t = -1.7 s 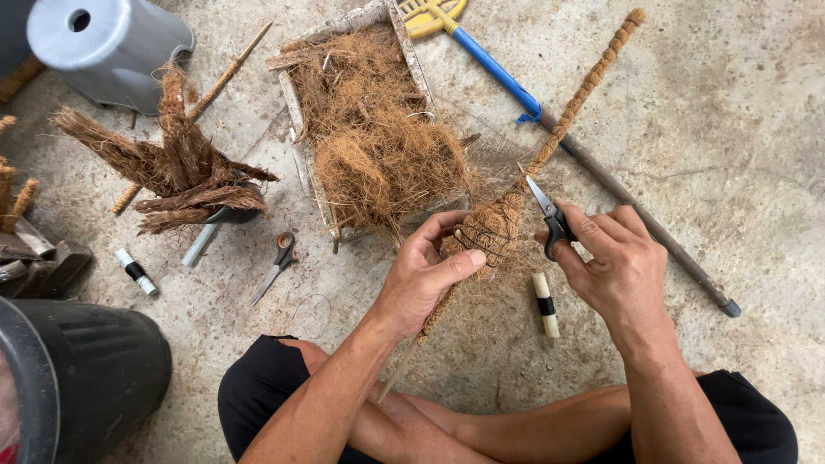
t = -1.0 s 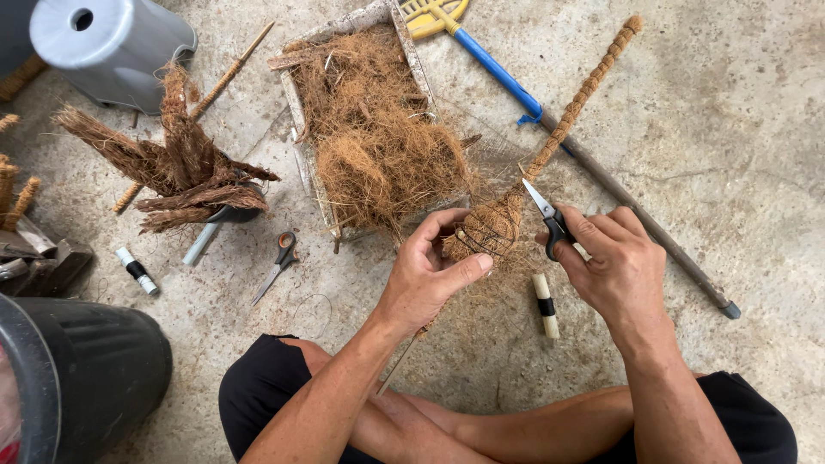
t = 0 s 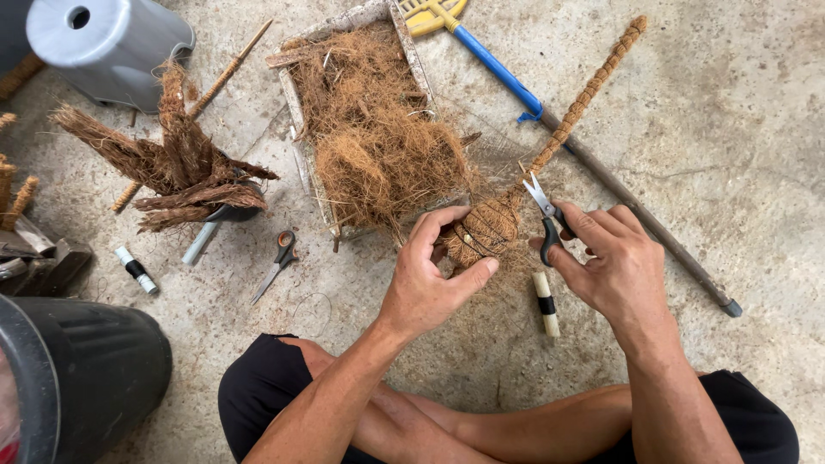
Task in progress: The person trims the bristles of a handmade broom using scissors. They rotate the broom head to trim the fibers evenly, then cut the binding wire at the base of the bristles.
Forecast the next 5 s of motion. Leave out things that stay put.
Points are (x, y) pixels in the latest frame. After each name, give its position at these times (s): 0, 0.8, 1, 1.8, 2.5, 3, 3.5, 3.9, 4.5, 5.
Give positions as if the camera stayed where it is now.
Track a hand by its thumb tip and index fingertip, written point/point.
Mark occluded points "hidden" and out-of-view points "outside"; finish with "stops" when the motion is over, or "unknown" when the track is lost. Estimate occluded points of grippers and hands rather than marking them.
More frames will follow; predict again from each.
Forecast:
black-handled scissors: (549, 215) (542, 232) (542, 231) (545, 235) (541, 234) (537, 224) stops
left hand: (493, 265)/(468, 212) (470, 247)/(466, 210) (468, 251)/(467, 214) (469, 251)/(468, 218) (466, 252)/(467, 220) (460, 240)/(484, 224) (459, 238)/(492, 228) (445, 229)/(495, 231) (446, 231)/(496, 233) (458, 239)/(489, 227)
right hand: (547, 244)/(562, 208) (543, 269)/(551, 220) (545, 270)/(547, 219) (542, 268)/(547, 231) (537, 271)/(538, 235) (543, 257)/(548, 210) (538, 250)/(545, 213) (536, 257)/(545, 213) (534, 255)/(542, 216) (546, 257)/(549, 214)

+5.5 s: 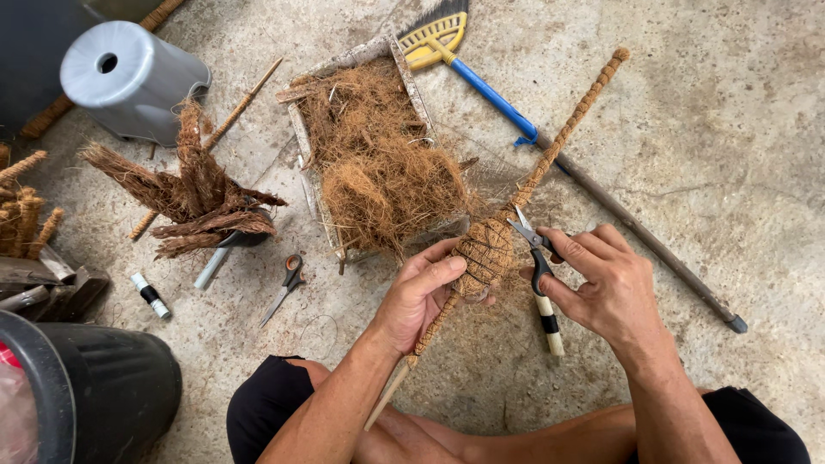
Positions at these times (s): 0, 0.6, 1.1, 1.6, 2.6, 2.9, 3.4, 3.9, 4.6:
coir-wrapped stick with bulb (handmade broom): (486, 250) (488, 250) (484, 250) (485, 250) (481, 252) (479, 251) (477, 254) (495, 273) (495, 270)
left hand: (459, 260)/(482, 244) (461, 261)/(484, 247) (452, 256)/(490, 253) (453, 256)/(491, 252) (437, 249)/(494, 258) (436, 247)/(494, 256) (433, 248)/(495, 259) (447, 264)/(511, 288) (449, 267)/(513, 287)
right hand: (545, 276)/(546, 234) (544, 268)/(549, 235) (539, 274)/(541, 237) (536, 275)/(537, 236) (532, 275)/(541, 228) (534, 272)/(536, 235) (527, 270)/(549, 226) (527, 267)/(552, 223) (532, 260)/(547, 229)

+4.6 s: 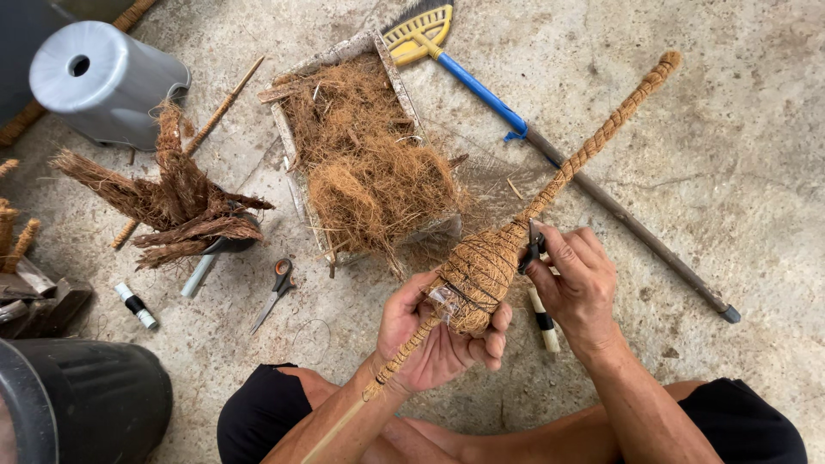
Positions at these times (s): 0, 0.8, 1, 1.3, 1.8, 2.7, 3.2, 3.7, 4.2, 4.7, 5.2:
coir-wrapped stick with bulb (handmade broom): (482, 269) (479, 268) (482, 269) (473, 268) (487, 267) (479, 261) (480, 260) (479, 259) (474, 259) (474, 257) (465, 251)
black-handled scissors: (532, 246) (538, 235) (535, 240) (536, 234) (552, 226) (540, 236) (531, 237) (532, 235) (523, 247) (523, 245) (511, 261)
left hand: (436, 267)/(501, 286) (436, 267)/(490, 260) (439, 272)/(487, 247) (433, 270)/(481, 243) (462, 290)/(480, 235) (457, 279)/(473, 239) (445, 274)/(473, 242) (447, 274)/(473, 241) (450, 273)/(467, 236) (447, 273)/(467, 237) (425, 258)/(474, 244)
right hand: (520, 256)/(533, 225) (524, 250)/(542, 221) (525, 260)/(544, 221) (533, 255)/(544, 219) (536, 250)/(560, 210) (526, 264)/(545, 217) (525, 263)/(537, 223) (529, 261)/(540, 224) (532, 277)/(529, 229) (528, 269)/(529, 234) (518, 293)/(514, 241)

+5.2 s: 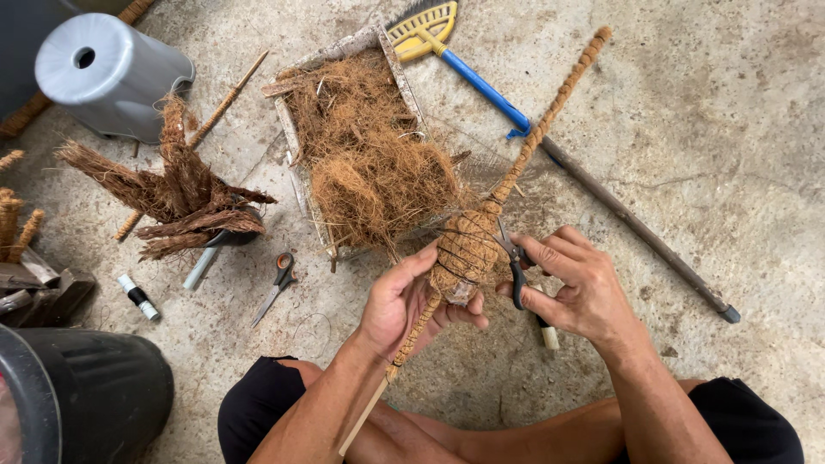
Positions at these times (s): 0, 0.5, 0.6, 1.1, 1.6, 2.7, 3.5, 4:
left hand: (429, 252)/(478, 238) (436, 256)/(479, 239) (437, 256)/(476, 236) (442, 262)/(473, 231) (453, 265)/(477, 236) (457, 267)/(472, 234) (466, 275)/(460, 224) (472, 275)/(460, 221)
right hand: (521, 289)/(518, 237) (514, 293)/(518, 249) (513, 299)/(519, 250) (520, 304)/(527, 253) (523, 302)/(526, 254) (523, 300)/(526, 268) (532, 290)/(526, 245) (530, 286)/(529, 244)

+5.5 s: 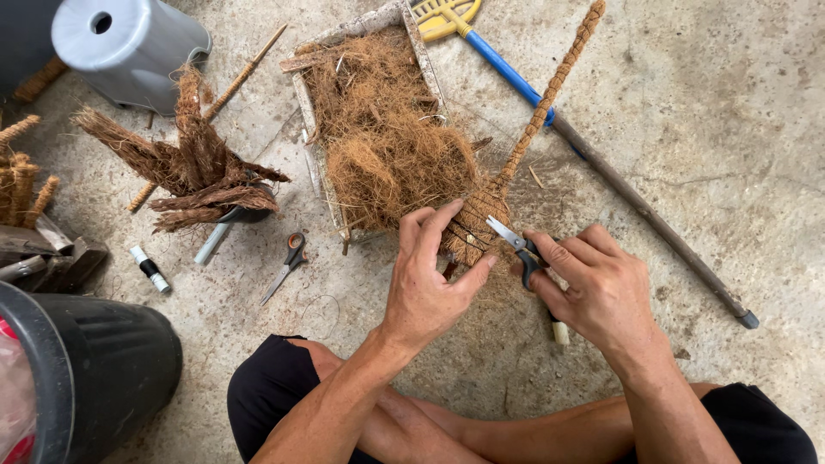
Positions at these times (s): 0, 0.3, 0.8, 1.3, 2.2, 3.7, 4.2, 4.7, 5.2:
coir-wrapped stick with bulb (handmade broom): (478, 219) (478, 221) (486, 222) (492, 222) (487, 208) (574, 322) (519, 298) (451, 270) (368, 234)
black-handled scissors: (522, 247) (524, 249) (539, 232) (542, 231) (566, 224) hidden hidden hidden (505, 258)
left hand: (492, 264)/(461, 205) (492, 263)/(455, 204) (493, 271)/(460, 211) (489, 273)/(477, 217) (486, 254)/(464, 207) (587, 288)/(591, 273) (686, 315)/(688, 289) unknown
right hand: (537, 278)/(535, 235) (536, 278)/(532, 235) (546, 270)/(552, 223) (551, 262)/(552, 224) (544, 252)/(560, 219) (571, 319)/(582, 307) (659, 310)/(684, 287) unknown

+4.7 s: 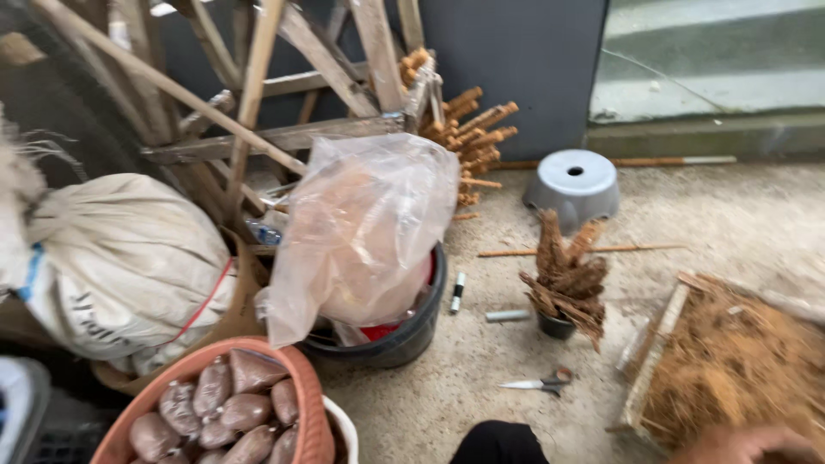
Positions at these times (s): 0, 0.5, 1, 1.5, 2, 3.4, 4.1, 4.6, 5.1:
coir-wrapped stick with bulb (handmade broom): (604, 379) (555, 322) (547, 327) (548, 323) (560, 335) (563, 342) (566, 344) (570, 343) (575, 348)
black-handled scissors: hidden (619, 390) (622, 399) (596, 400) (581, 396) stops

